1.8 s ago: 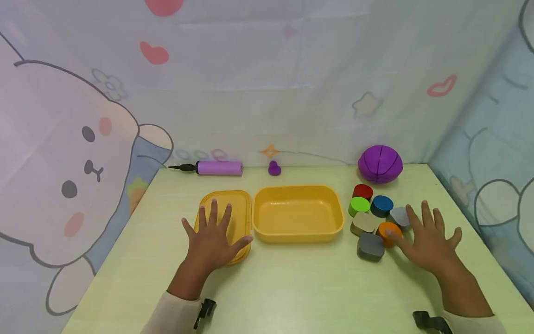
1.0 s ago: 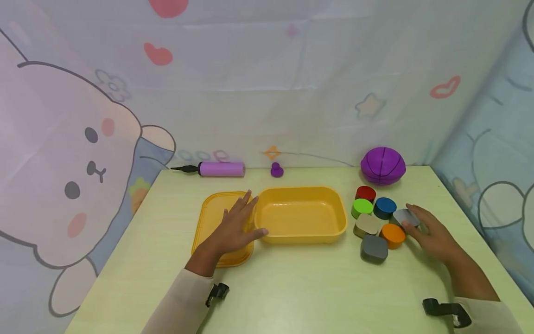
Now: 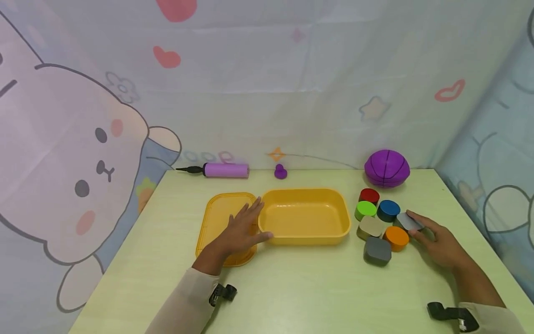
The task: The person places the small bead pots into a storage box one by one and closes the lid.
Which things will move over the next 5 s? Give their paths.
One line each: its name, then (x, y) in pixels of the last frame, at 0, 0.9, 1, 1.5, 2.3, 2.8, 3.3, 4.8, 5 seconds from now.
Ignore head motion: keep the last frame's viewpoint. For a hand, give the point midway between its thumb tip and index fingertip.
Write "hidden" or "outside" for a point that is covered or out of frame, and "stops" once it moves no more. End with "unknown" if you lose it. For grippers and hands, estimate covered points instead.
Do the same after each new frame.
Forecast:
light grey square bead pot: (408, 223) (416, 212) (416, 208) (393, 196) (346, 195) (314, 197) (294, 200) (273, 211) (273, 211)
right hand: (397, 216) (406, 207) (408, 204) (385, 195) (342, 195) (312, 196) (292, 199) (275, 208) (276, 206)

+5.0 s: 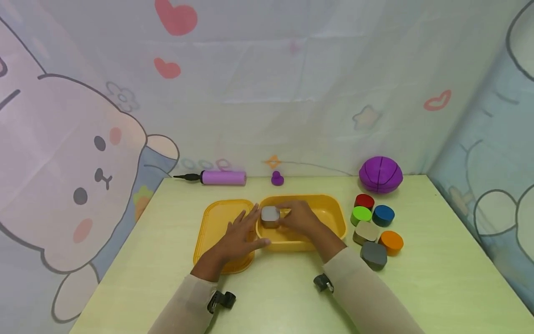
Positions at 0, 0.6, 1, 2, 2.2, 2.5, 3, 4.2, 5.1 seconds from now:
right hand: (274, 212) (295, 206) (325, 205) (376, 209) (378, 208) (373, 215) (371, 216) (360, 225) (360, 223)

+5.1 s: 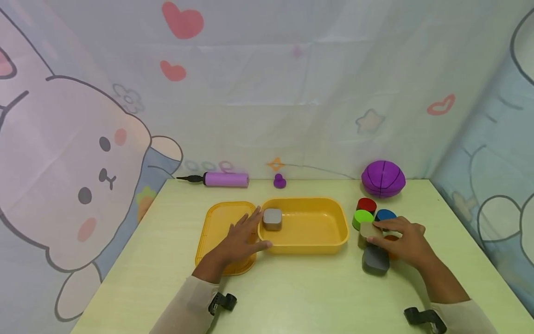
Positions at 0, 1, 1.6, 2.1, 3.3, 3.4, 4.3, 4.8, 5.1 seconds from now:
beige square bead pot: (370, 235) (337, 218) (308, 221) (294, 225) (272, 233) stops
right hand: (362, 227) (333, 215) (304, 218) (289, 222) (277, 229) (277, 228) (302, 219) (334, 212) (349, 215)

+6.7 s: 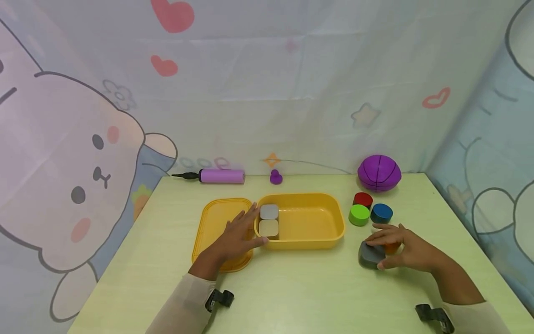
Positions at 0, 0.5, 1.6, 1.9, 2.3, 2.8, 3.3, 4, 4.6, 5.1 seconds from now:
dark grey square bead pot: (371, 254) (370, 248) (368, 223) (365, 216) (354, 210) (331, 204) (309, 206) (293, 211) (287, 214) (287, 215)
right hand: (363, 248) (361, 244) (360, 221) (359, 215) (349, 208) (327, 203) (305, 204) (289, 209) (285, 211) (284, 211)

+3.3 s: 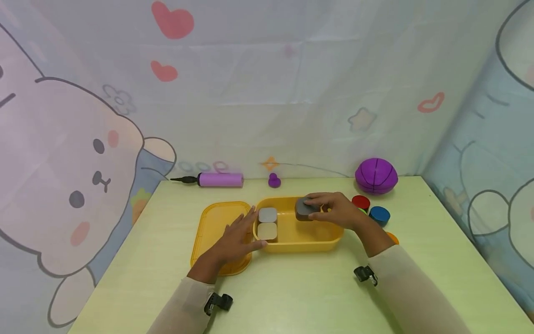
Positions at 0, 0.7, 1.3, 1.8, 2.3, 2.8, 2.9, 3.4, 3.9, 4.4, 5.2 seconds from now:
dark grey square bead pot: (307, 209) (292, 214) (285, 217) stops
right hand: (303, 207) (287, 212) (283, 213) (283, 214) (291, 207) (315, 197) (321, 197) (338, 204) (362, 209) (374, 219) (381, 236)

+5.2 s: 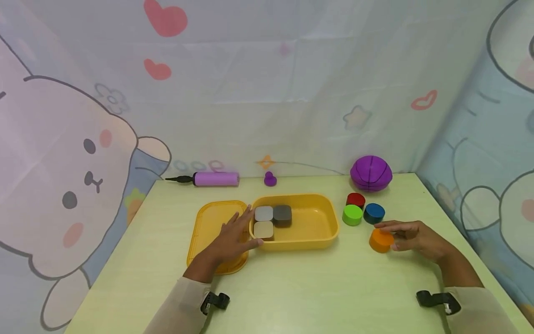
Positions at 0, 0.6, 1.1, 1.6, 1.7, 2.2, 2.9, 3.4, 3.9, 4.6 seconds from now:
orange round bead pot: (381, 240) (382, 241) (382, 239) (376, 226) (374, 223) (352, 212) (320, 209) (305, 212) (296, 219) (294, 228)
right hand: (376, 233) (378, 236) (378, 234) (375, 223) (372, 221) (350, 212) (318, 207) (304, 210) (294, 216) (291, 224)

